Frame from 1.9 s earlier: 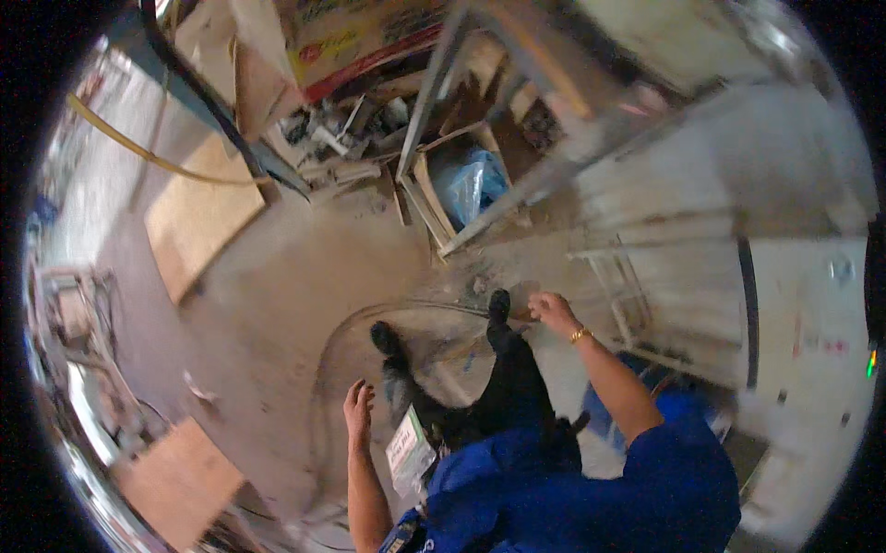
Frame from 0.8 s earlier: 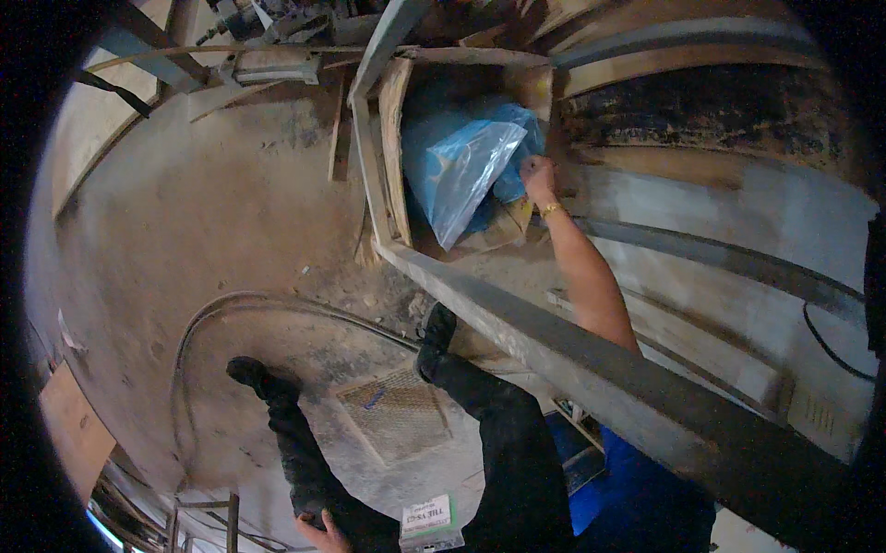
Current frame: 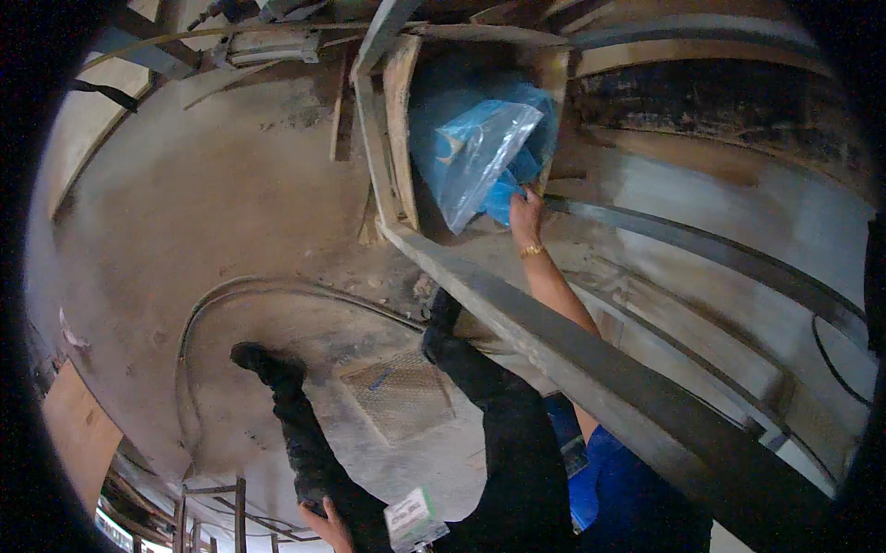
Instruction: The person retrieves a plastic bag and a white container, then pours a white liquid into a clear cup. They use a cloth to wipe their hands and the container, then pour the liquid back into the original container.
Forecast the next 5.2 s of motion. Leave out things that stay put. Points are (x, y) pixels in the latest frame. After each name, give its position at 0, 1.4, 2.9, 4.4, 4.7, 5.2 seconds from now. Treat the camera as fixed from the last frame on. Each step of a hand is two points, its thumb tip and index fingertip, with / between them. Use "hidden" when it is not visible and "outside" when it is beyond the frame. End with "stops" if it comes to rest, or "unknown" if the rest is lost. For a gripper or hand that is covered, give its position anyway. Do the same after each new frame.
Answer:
small clear plastic bag: hidden hidden (394, 373) (92, 486) hidden hidden
left hand: (326, 495)/(304, 495) (323, 486)/(302, 486) (309, 434)/(296, 411) (112, 516)/(113, 509) unknown
right hand: (519, 191)/(523, 184) (509, 219)/(510, 201) (415, 364)/(414, 347) unknown

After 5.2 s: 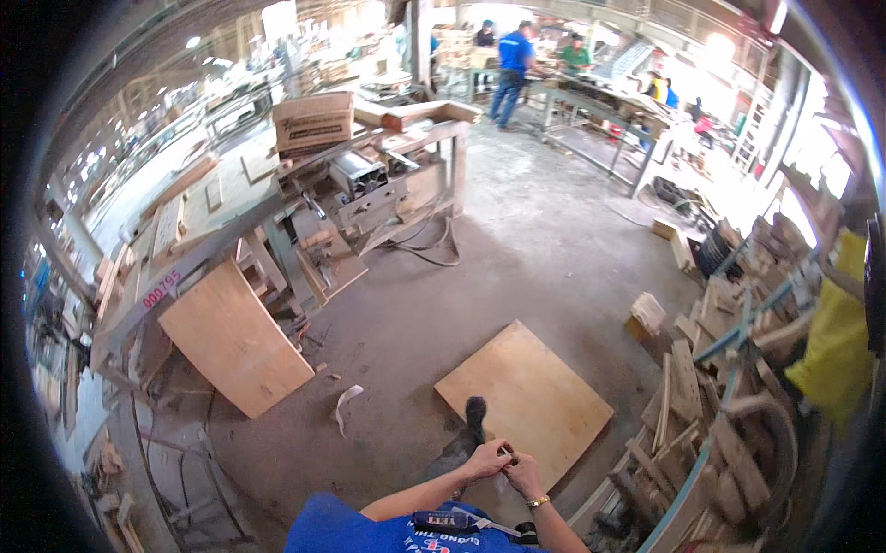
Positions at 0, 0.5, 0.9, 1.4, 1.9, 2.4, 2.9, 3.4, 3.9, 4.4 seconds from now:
small clear plastic bag: (507, 455) (545, 331) (550, 223) (550, 169) (530, 129) (476, 106) (445, 95) (397, 93) (356, 98) (311, 116)
left hand: (511, 455)/(508, 449) (533, 331)/(532, 326) (551, 220)/(550, 222) (553, 166)/(552, 170) (526, 130)/(528, 133) (472, 110)/(470, 110) (443, 97)/(441, 98) (401, 94)/(398, 95) (362, 98)/(357, 99) (316, 111)/(308, 114)
right hand: (495, 462)/(500, 458) (557, 321)/(562, 324) (556, 245)/(560, 246) (559, 173)/(558, 172) (539, 124)/(532, 123) (480, 101)/(477, 103) (448, 94)/(445, 94) (399, 93)/(398, 95) (355, 98)/(354, 99) (310, 120)/(312, 122)

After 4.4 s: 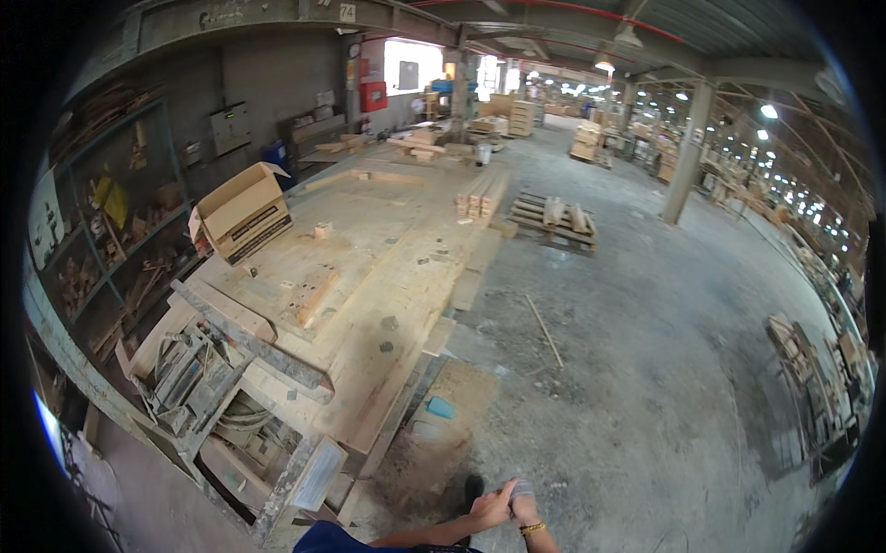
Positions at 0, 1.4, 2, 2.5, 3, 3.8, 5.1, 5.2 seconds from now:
small clear plastic bag: (521, 491) (522, 262) (513, 261) (512, 271) (518, 280) (522, 283) (513, 286) (513, 286)
left hand: (511, 507)/(517, 477) (525, 263)/(521, 263) (516, 258)/(517, 262) (521, 272)/(521, 276) (528, 280)/(525, 282) stops
right hand: (511, 483)/(502, 485) (526, 262)/(524, 261) (511, 261)/(510, 263) (512, 269)/(510, 271) (519, 277)/(517, 280) (514, 278)/(512, 282) (517, 288)/(506, 290) (516, 289)/(506, 290)

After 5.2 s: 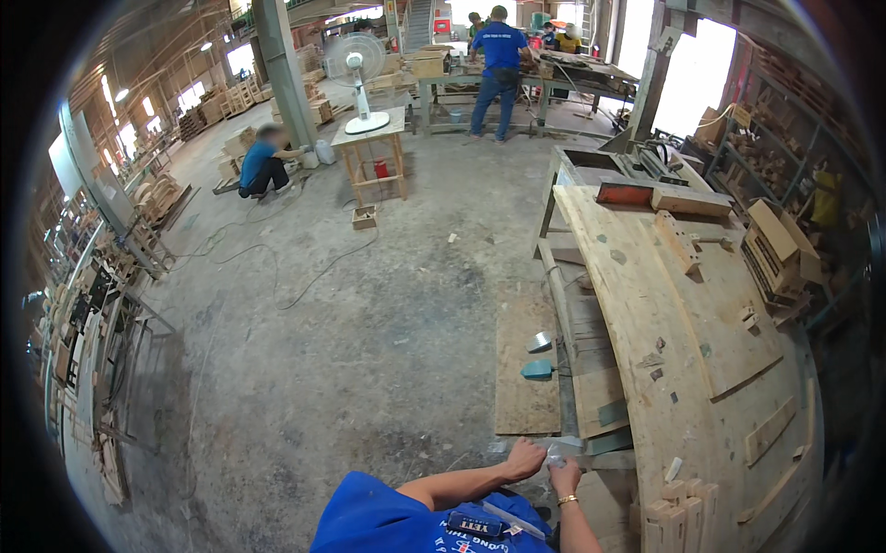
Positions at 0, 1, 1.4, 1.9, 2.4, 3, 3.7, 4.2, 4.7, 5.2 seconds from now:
small clear plastic bag: (556, 455) (560, 497) (567, 528) outside hidden hidden hidden outside outside outside
left hand: (540, 459)/(538, 456) (556, 498)/(563, 488) (557, 534)/(572, 523) outside unknown
right hand: (549, 466)/(561, 458) (547, 504)/(547, 496) (544, 532)/(550, 524) outside unknown

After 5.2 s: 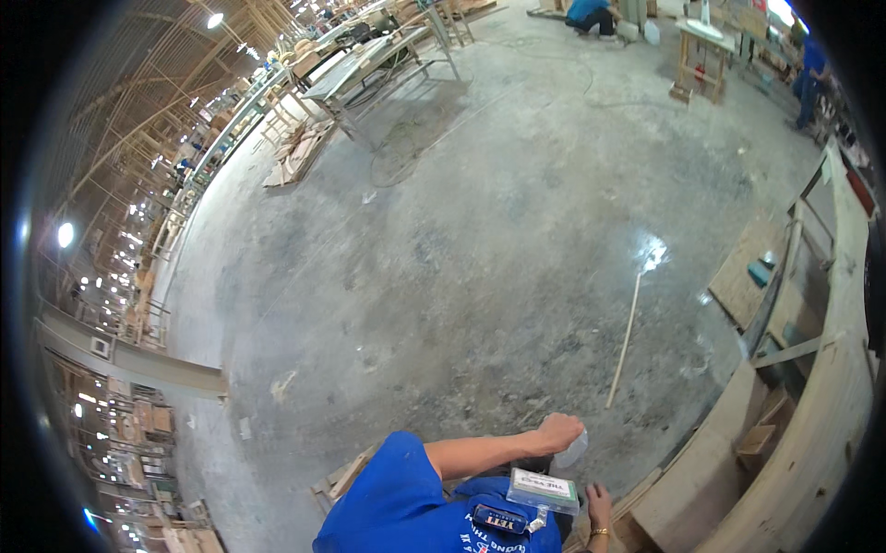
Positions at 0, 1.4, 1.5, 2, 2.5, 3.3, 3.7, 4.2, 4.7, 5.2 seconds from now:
small clear plastic bag: (572, 448) (620, 479) (619, 469) (610, 485) (616, 481) (637, 483) (630, 467) (631, 456) (654, 472) (656, 519)
left hand: (565, 435)/(566, 432) (621, 463)/(618, 461) (619, 452)/(618, 450) (618, 461)/(616, 458) (627, 469)/(625, 464) (623, 481)/(636, 474) (631, 461)/(639, 454) (632, 444)/(644, 432) (643, 484)/(662, 473) (659, 500)/(683, 503)
right hand: (584, 487)/(593, 480) (633, 482)/(641, 476) (633, 471)/(635, 468) (626, 490)/(635, 483) (621, 486)/(622, 478) (645, 466)/(646, 461) (625, 481)/(625, 472) (777, 468)/(783, 453) (639, 475)/(643, 464) outside

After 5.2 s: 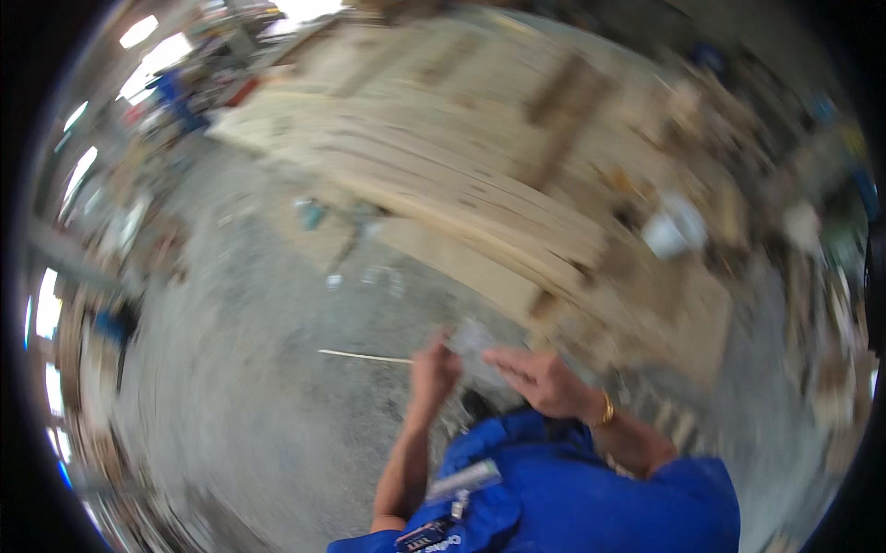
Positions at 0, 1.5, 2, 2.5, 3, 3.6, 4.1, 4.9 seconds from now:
small clear plastic bag: (473, 351) (644, 248) (640, 258) (635, 261) stops
plastic cup of white liquid: (673, 228) (730, 226) (699, 245) (688, 243) stops
left hand: (452, 358)/(452, 329) (627, 239)/(624, 237) (628, 250)/(624, 252) (624, 256)/(620, 249) (624, 249)/(621, 252) stops
right hand: (511, 375)/(491, 355) (709, 254)/(738, 216) (697, 279)/(698, 221) (689, 273)/(688, 212) (688, 266)/(684, 207) (689, 262)/(685, 203) (690, 267)/(687, 205) (686, 268)/(681, 215)

